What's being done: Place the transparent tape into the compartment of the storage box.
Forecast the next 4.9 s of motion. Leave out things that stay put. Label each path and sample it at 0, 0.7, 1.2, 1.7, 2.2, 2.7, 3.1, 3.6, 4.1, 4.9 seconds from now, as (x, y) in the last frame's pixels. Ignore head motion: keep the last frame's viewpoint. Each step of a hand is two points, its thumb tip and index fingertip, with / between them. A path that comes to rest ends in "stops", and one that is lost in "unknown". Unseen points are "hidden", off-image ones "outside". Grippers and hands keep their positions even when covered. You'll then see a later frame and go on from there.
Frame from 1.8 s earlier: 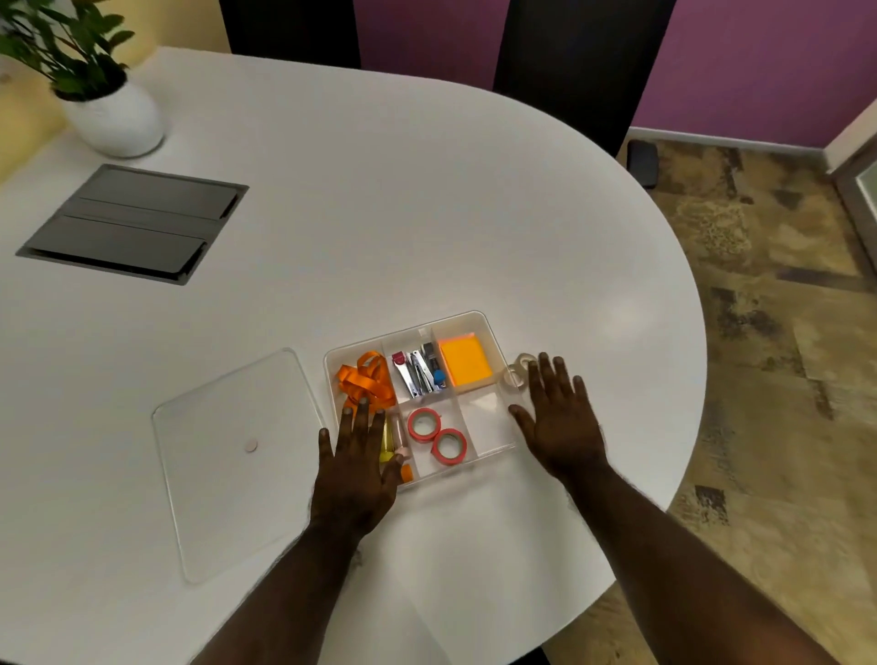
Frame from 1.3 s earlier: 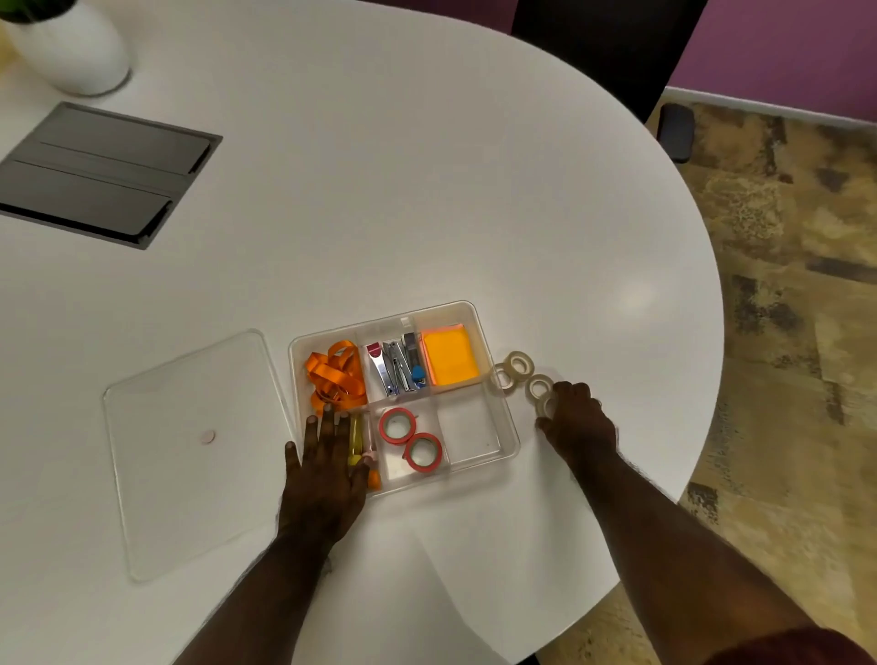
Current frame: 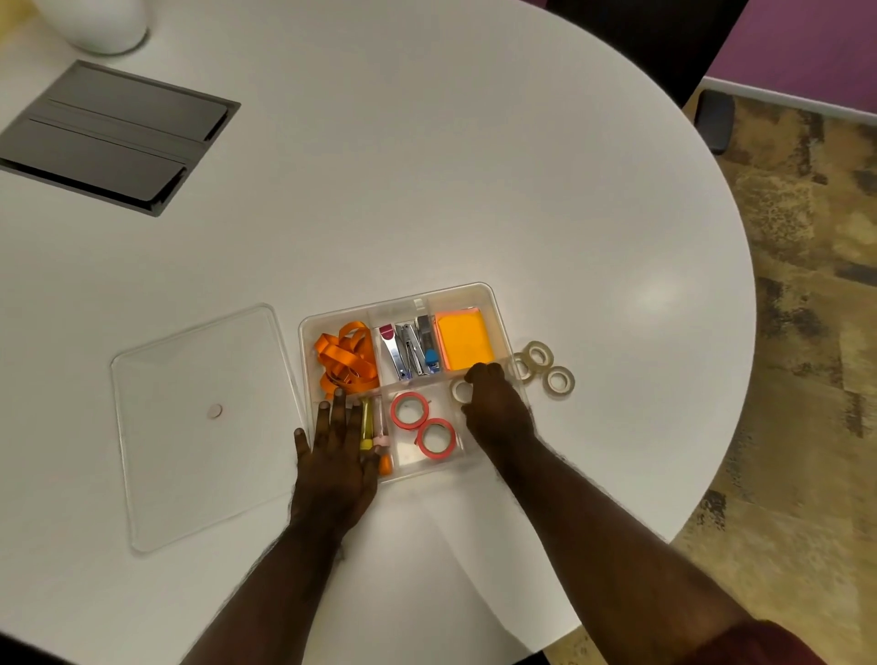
transparent tape roll: (558, 381) (558, 379) (494, 407) (495, 417) (495, 417) (495, 417) (495, 417) (495, 417) (495, 417) hidden
transparent tape roll: (537, 357) (537, 357) (537, 357) (533, 356) (537, 362) (473, 397) (471, 420) stops
transparent tape roll: (519, 369) (519, 369) (519, 369) (519, 369) (519, 369) (519, 369) (519, 369) (524, 380) (494, 395) hidden
right hand: (470, 401)/(469, 378) (564, 386)/(569, 368) (490, 411)/(494, 387) (541, 353)/(532, 334) (533, 374)/(534, 341) (470, 421)/(470, 378) (542, 354)/(529, 338) (530, 390)/(531, 362) (508, 406)/(496, 373) (476, 422)/(477, 399)

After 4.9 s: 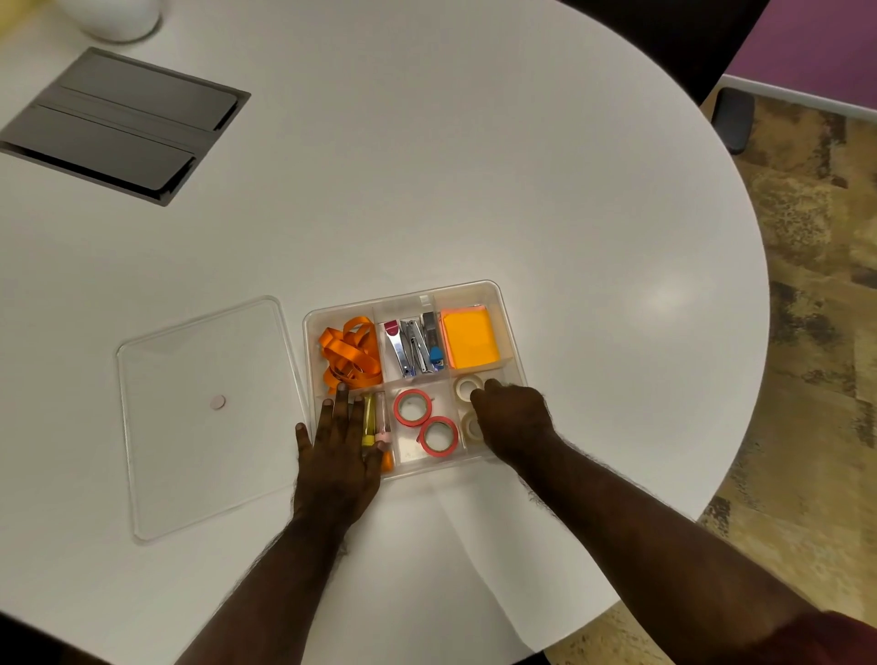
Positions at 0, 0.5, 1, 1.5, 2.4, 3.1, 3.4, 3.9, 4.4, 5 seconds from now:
transparent tape roll: (473, 426) (475, 403) (483, 387) (472, 396) (469, 390) stops
right hand: (479, 421)/(481, 398) (481, 393)/(494, 391) (477, 379)/(484, 375) (475, 420)/(477, 376) (466, 411)/(484, 379) (473, 404)/(485, 383) (494, 393)/(490, 372) (514, 415)/(507, 402) (493, 419)/(498, 412) (502, 426)/(501, 420)

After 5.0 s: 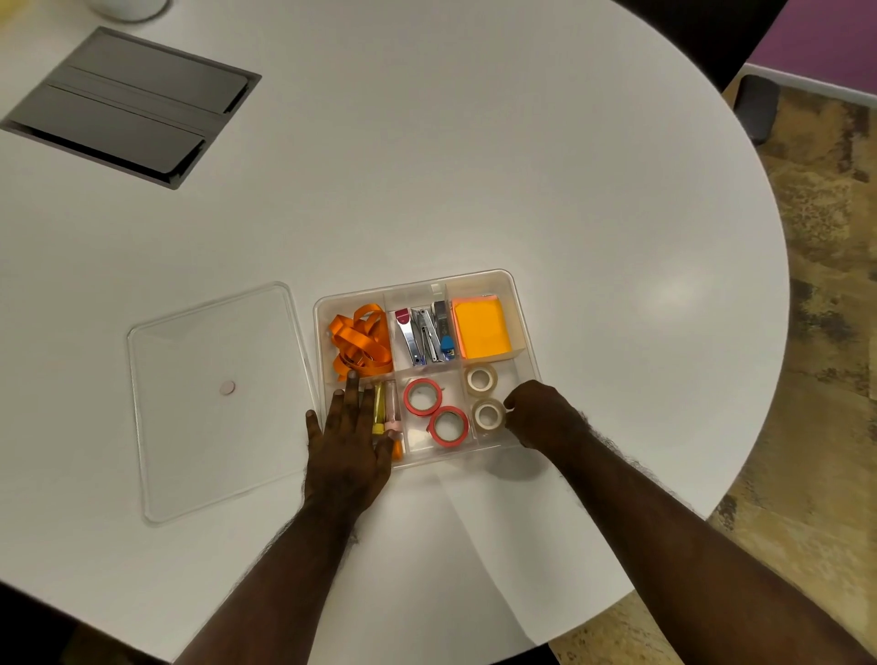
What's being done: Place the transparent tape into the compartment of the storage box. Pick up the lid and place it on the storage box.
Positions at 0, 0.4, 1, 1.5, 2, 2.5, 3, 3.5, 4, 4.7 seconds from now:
clear plastic lid: (226, 396) (226, 396) (226, 396) (229, 394) (125, 319) (355, 290) (430, 360) (436, 366) stops
left hand: (390, 432)/(368, 387) (388, 433)/(368, 386) (196, 460)/(163, 429) (165, 488)/(145, 484) (8, 440)/outside (211, 385)/(225, 379) (378, 484)/(387, 471) (374, 472)/(371, 437) (333, 430)/(339, 425) (335, 429)/(338, 426)
right hand: (513, 418)/(512, 411) (504, 397)/(503, 384) (284, 444)/(268, 416) (262, 461)/(293, 416) (228, 388)/(264, 361) (504, 238)/(464, 259) (532, 351)/(530, 334) (532, 355)/(536, 341) (524, 355)/(525, 351) (496, 278)/(508, 281)

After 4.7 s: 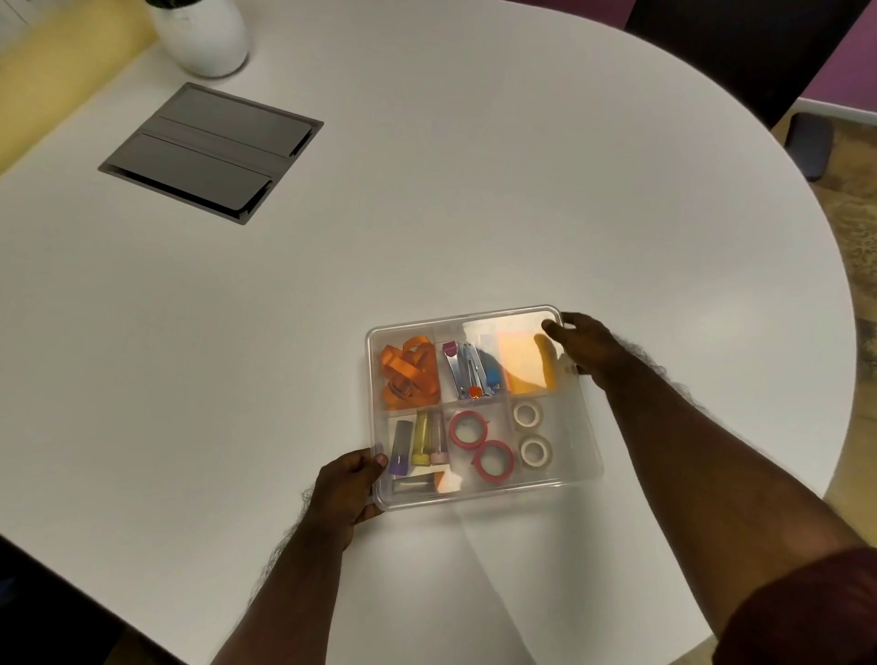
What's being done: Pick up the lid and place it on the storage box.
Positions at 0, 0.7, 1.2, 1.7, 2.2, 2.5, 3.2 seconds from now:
left hand: (383, 458)/(386, 455) (381, 456)/(387, 456) (387, 488)/(392, 464) (393, 496)/(376, 447) (401, 407)/(392, 323) (396, 407)/(387, 321) (373, 485)/(377, 461)
right hand: (544, 316)/(554, 318) (543, 300)/(549, 323) (578, 453)/(576, 428) (583, 467)/(578, 436) (576, 478)/(578, 448) (573, 480)/(577, 452) (586, 479)/(584, 463)

